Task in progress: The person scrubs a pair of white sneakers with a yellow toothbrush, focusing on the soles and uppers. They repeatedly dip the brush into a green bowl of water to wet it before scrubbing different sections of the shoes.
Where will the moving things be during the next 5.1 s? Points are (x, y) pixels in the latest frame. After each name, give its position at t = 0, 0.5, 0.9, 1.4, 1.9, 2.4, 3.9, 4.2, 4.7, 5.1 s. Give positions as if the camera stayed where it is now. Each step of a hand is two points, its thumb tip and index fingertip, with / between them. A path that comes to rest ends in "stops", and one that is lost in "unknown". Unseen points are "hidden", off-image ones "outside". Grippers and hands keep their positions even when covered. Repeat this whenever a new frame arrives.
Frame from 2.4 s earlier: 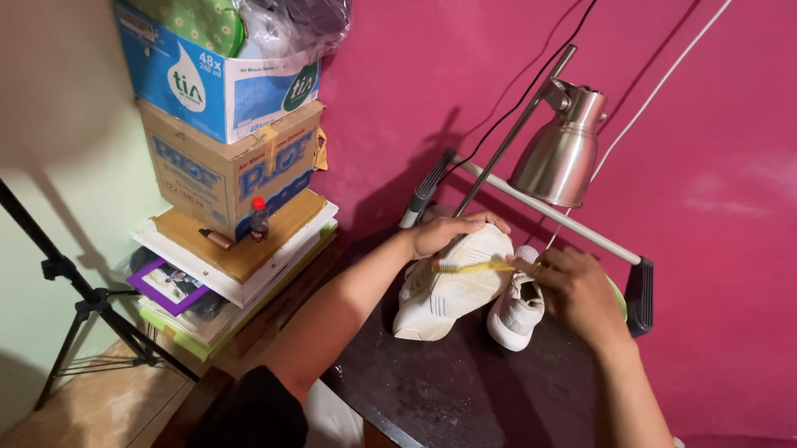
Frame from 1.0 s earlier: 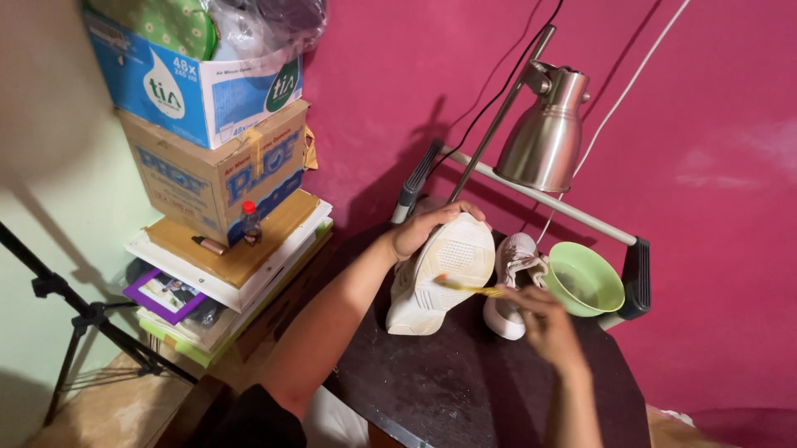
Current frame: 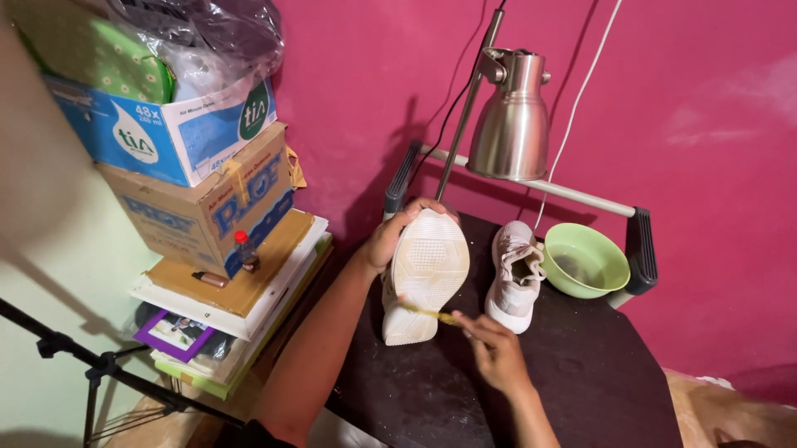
yellow toothbrush: (442, 317) (442, 316) (447, 316) (445, 318) (447, 323) (560, 281) (608, 275) (607, 275) (634, 276) (615, 277)
left hand: (417, 215)/(442, 215) (412, 214)/(439, 213) (413, 214)/(439, 214) (410, 215)/(436, 213) (408, 216)/(435, 213) (394, 221)/(427, 213) (415, 231)/(443, 228) (414, 231)/(440, 229) (422, 234)/(450, 223) (423, 224)/(447, 218)
right hand: (472, 334)/(460, 313) (470, 336)/(459, 316) (474, 336)/(464, 314) (468, 335)/(460, 315) (467, 337)/(458, 319) (569, 307)/(565, 294) (621, 288)/(613, 281) (620, 287)/(614, 279) (629, 314)/(641, 283) (621, 318)/(622, 287)

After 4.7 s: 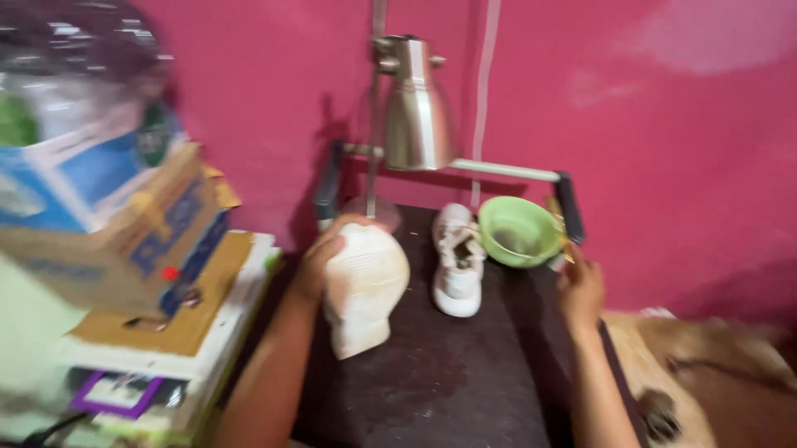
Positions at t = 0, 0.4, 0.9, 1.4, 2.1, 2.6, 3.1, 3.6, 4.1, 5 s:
white sneaker: (365, 287) (356, 287) (349, 284) (351, 280) (351, 268) (347, 267) (352, 268) (345, 271) (340, 275) (329, 280)
yellow toothbrush: (564, 239) (548, 243) (547, 236) (541, 242) (537, 244) (540, 239) (397, 272) (388, 300) (402, 283) (415, 277)
left hand: (343, 243)/(373, 225) (340, 234)/(365, 222) (327, 233)/(354, 223) (328, 233)/(356, 223) (327, 218)/(351, 211) (322, 215)/(348, 204) (334, 204)/(356, 190) (318, 206)/(341, 191) (309, 212)/(334, 195) (291, 223)/(314, 209)
right hand: (565, 276)/(571, 245) (559, 281)/(556, 251) (553, 270)/(559, 240) (549, 277)/(554, 246) (545, 283)/(542, 252) (544, 271)/(545, 248) (439, 281)/(424, 271) (433, 310)/(410, 301) (433, 301)/(415, 285) (436, 303)/(430, 281)

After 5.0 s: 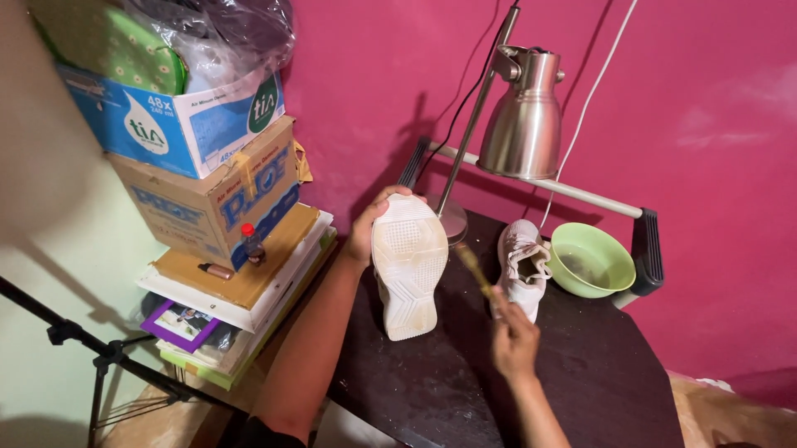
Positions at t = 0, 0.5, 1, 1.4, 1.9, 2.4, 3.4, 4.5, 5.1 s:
white sneaker: (408, 264) (424, 270) (423, 272) (430, 272) (443, 274) stops
yellow toothbrush: (482, 281) (478, 287) (461, 294) (472, 286) (475, 287) (450, 293) (473, 286) (472, 293) (482, 289)
left hand: (386, 204)/(408, 196) (408, 213)/(432, 207) (406, 217)/(430, 212) (421, 217)/(443, 212) (436, 222)/(458, 216) (448, 226)/(470, 219) (451, 222)/(471, 216) (455, 222)/(478, 218) (441, 222)/(466, 215)
right hand: (498, 311)/(498, 288) (491, 316)/(495, 293) (478, 321)/(478, 300) (485, 318)/(489, 293) (484, 318)/(492, 295) (469, 324)/(468, 300) (487, 318)/(489, 293) (492, 321)/(488, 298) (498, 319)/(499, 298)

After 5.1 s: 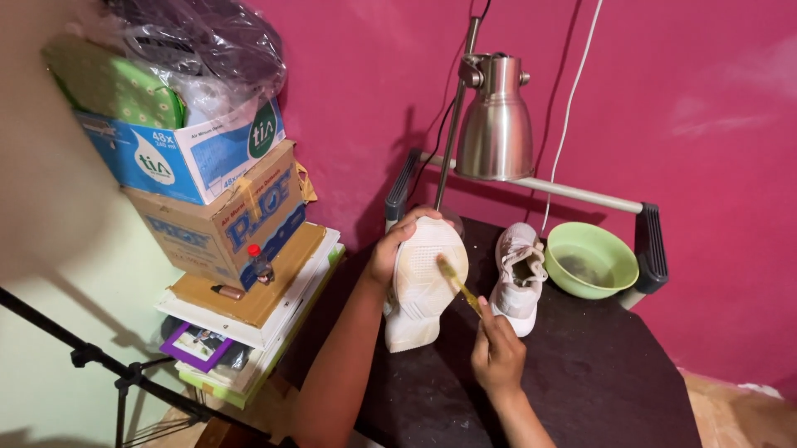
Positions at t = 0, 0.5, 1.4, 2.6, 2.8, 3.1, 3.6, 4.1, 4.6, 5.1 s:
white sneaker: (425, 283) (422, 284) (422, 284) (411, 274) (406, 274) (407, 276) (423, 284) (425, 283) (413, 276) (406, 275)
yellow toothbrush: (467, 292) (475, 293) (443, 304) (445, 326) (465, 304) (452, 303) (535, 266) (482, 264) (501, 271) (460, 284)
left hand: (414, 227)/(439, 220) (411, 227)/(436, 221) (410, 229)/(436, 221) (403, 213)/(425, 201) (397, 210)/(417, 203) (407, 209)/(423, 200) (412, 201)/(450, 213) (408, 202)/(452, 215) (427, 215)/(437, 202) (423, 216)/(426, 198)
right hand: (485, 323)/(482, 301) (490, 324)/(491, 303) (473, 330)/(461, 309) (492, 335)/(464, 324) (507, 327)/(493, 316) (487, 318)/(470, 305) (572, 248)/(574, 247) (516, 249)/(526, 249) (539, 260)/(543, 258) (468, 272)/(478, 272)

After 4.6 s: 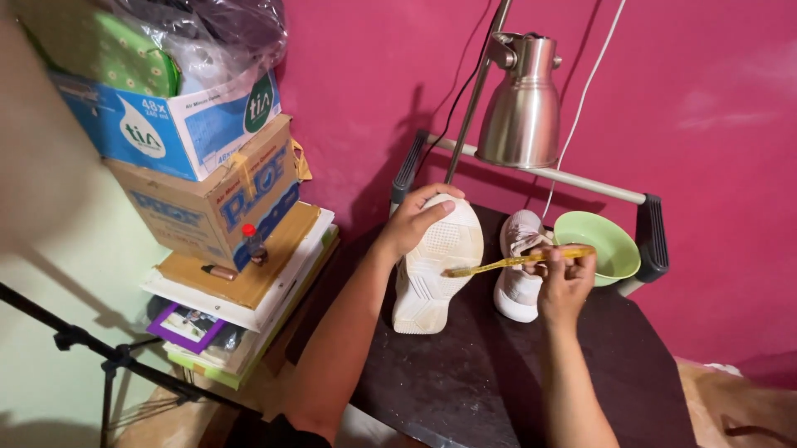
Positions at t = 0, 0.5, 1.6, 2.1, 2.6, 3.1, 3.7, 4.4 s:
yellow toothbrush: (519, 260) (479, 272) (488, 297) (473, 314) (496, 302) (479, 312) (463, 311) (468, 317)
left hand: (454, 202)/(463, 188) (449, 203)/(451, 184) (439, 200)/(442, 183) (439, 198)/(441, 181) (433, 202)/(431, 181) (445, 204)/(443, 181) (449, 205)/(450, 184) (445, 198)/(447, 177)
right hand: (560, 250)/(563, 248) (488, 261)/(498, 261) (520, 283)/(522, 281) (495, 301)/(499, 298) (527, 292)/(531, 293) (501, 299)/(505, 298) (491, 301)/(492, 302) (490, 306)/(495, 303)

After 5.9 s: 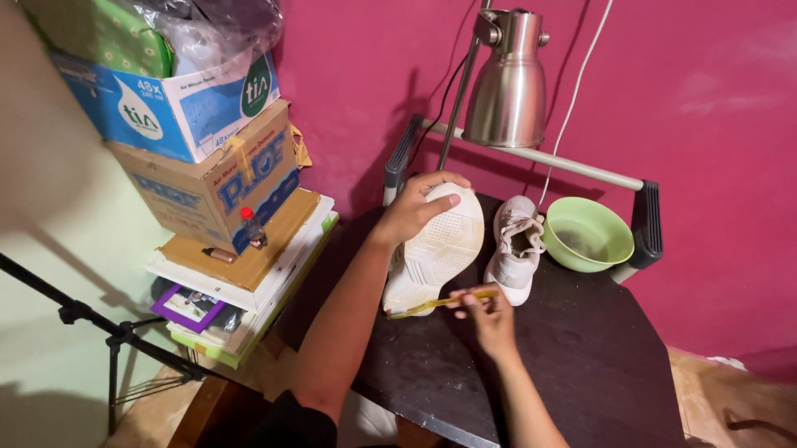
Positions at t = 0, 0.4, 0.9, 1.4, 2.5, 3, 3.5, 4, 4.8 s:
white sneaker: (435, 250) (420, 246) (415, 246) (389, 250) (414, 256) (415, 259) (410, 259) (407, 257) (400, 247)
yellow toothbrush: (443, 301) (469, 291) (465, 292) (450, 296) (442, 305) (497, 230) (494, 216) (474, 243) (454, 302)
left hand: (462, 197)/(469, 179) (439, 190)/(445, 171) (427, 202)/(431, 181) (375, 217)/(387, 179) (409, 186)/(431, 188) (417, 190)/(437, 188) (418, 192)/(437, 189) (413, 186)/(432, 183) (399, 168)/(407, 161)
right hand: (465, 295)/(471, 291) (502, 284)/(505, 284) (496, 287)/(501, 286) (481, 284)/(483, 282) (470, 297)/(473, 296) (547, 224)/(545, 226) (546, 204)/(548, 203) (502, 231)/(510, 230) (478, 285)/(480, 285)

